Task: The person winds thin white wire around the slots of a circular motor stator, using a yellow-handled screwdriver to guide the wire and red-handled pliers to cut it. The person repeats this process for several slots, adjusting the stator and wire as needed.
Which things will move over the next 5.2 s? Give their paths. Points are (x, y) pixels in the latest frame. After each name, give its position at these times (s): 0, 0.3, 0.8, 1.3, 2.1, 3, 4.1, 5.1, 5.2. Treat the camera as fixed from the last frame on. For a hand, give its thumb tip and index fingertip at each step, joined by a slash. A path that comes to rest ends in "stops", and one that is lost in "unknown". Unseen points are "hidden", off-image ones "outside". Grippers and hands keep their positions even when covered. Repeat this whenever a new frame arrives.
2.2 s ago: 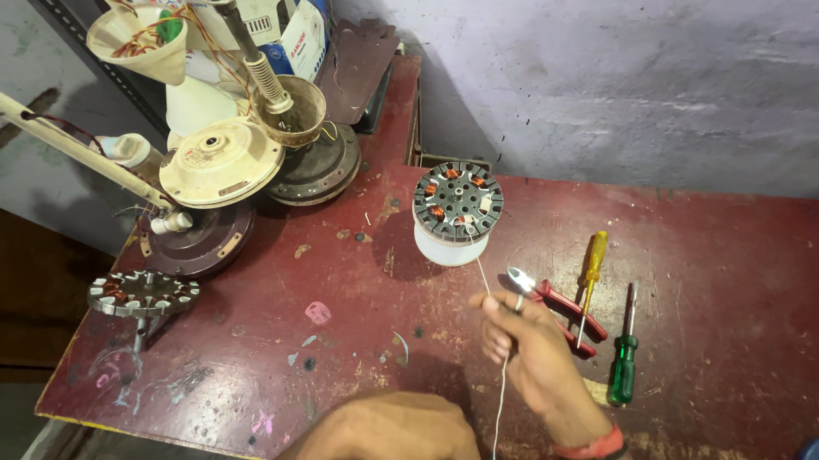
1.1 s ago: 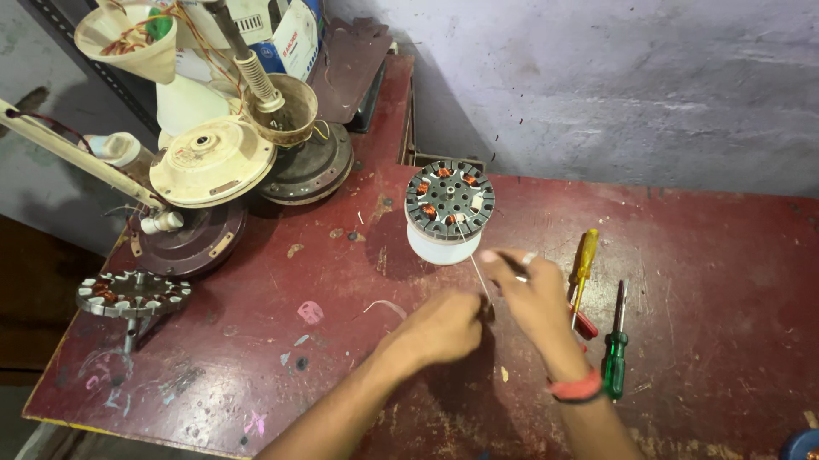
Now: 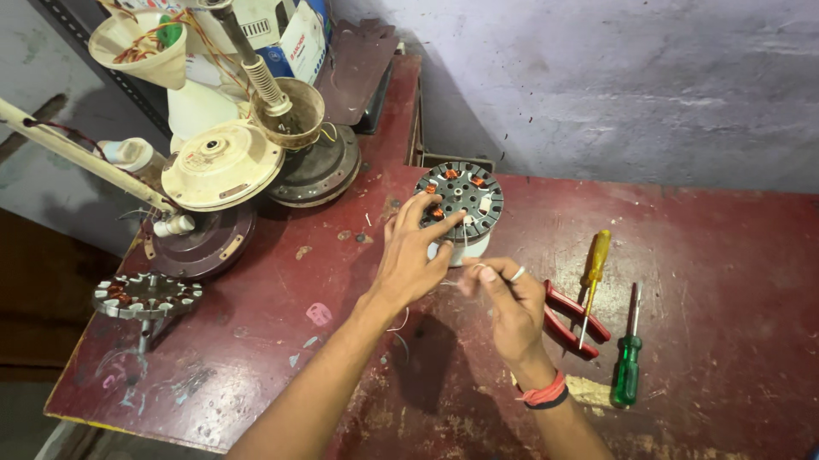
thin white wire: (458, 279) (464, 273) (453, 287) (455, 290) (459, 288) (464, 293) (504, 334) (464, 413) (457, 411)
left hand: (447, 251)/(462, 215) (451, 251)/(466, 216) (457, 235)/(463, 218) (457, 235)/(457, 221) (461, 234)/(458, 219) (463, 232)/(460, 218) (477, 323)/(477, 317) (395, 382)/(402, 346) (428, 354)/(433, 314)
right hand: (488, 270)/(471, 272) (489, 275)/(476, 277) (470, 288)/(467, 296) (467, 293)/(461, 300) (471, 291)/(464, 297) (488, 289)/(474, 290) (548, 372)/(540, 377) (703, 424)/(699, 412) (658, 403)/(652, 387)

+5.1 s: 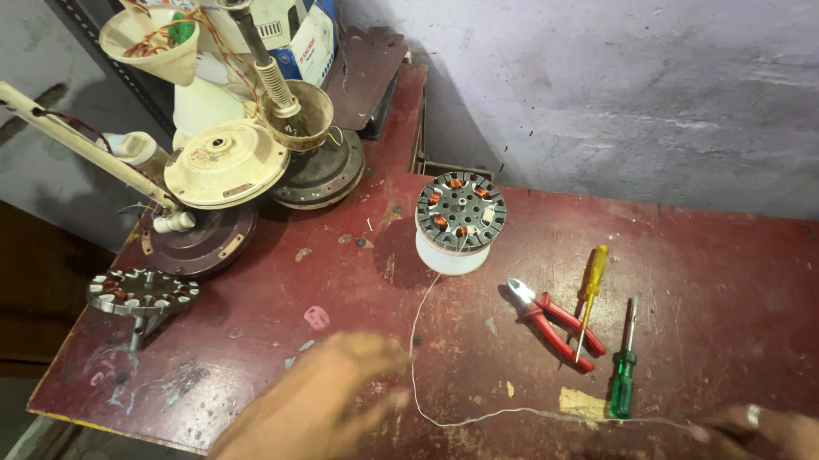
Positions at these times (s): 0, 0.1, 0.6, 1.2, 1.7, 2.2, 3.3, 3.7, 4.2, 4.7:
thin white wire: (454, 423) (448, 420) (424, 298) (423, 397) (424, 398) (423, 353) stops
left hand: (393, 389)/(401, 353) (429, 362)/(434, 322) (509, 322)/(517, 315) (493, 306)/(486, 322) (487, 335)/(485, 340) (429, 295)/(431, 279) (433, 210)/(450, 188) (434, 212)/(450, 190) (432, 207)/(451, 192) (428, 199)/(450, 188)
right hand: (692, 441)/(688, 429) (649, 419)/(643, 403) (523, 327)/(523, 315) (517, 304)/(519, 297) (509, 299)/(504, 291) (519, 259)/(522, 249) (470, 216)/(464, 199) (467, 219)/(467, 197) (466, 205)/(477, 193) (631, 235)/(652, 241)

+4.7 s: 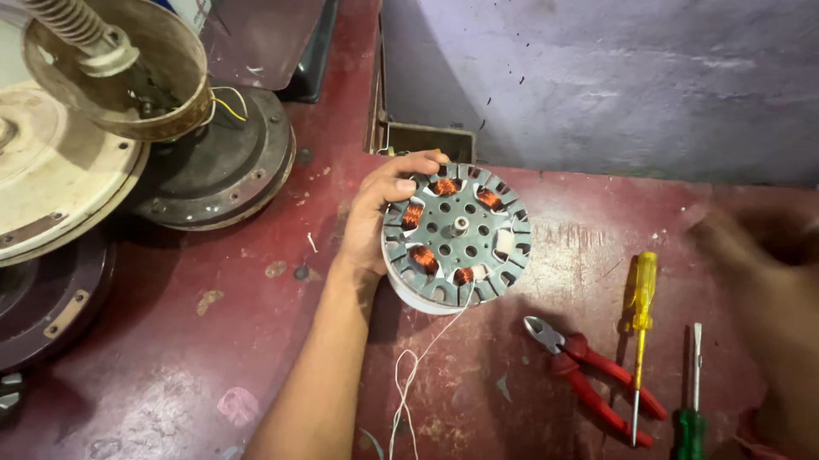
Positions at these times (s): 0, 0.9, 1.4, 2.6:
yellow-handled screwdriver: (641, 322) (635, 179) (618, 230) (612, 235)
right hand: (684, 230)/(704, 234) (571, 193)/(614, 138) (514, 218)/(521, 198) (502, 217)/(511, 210)

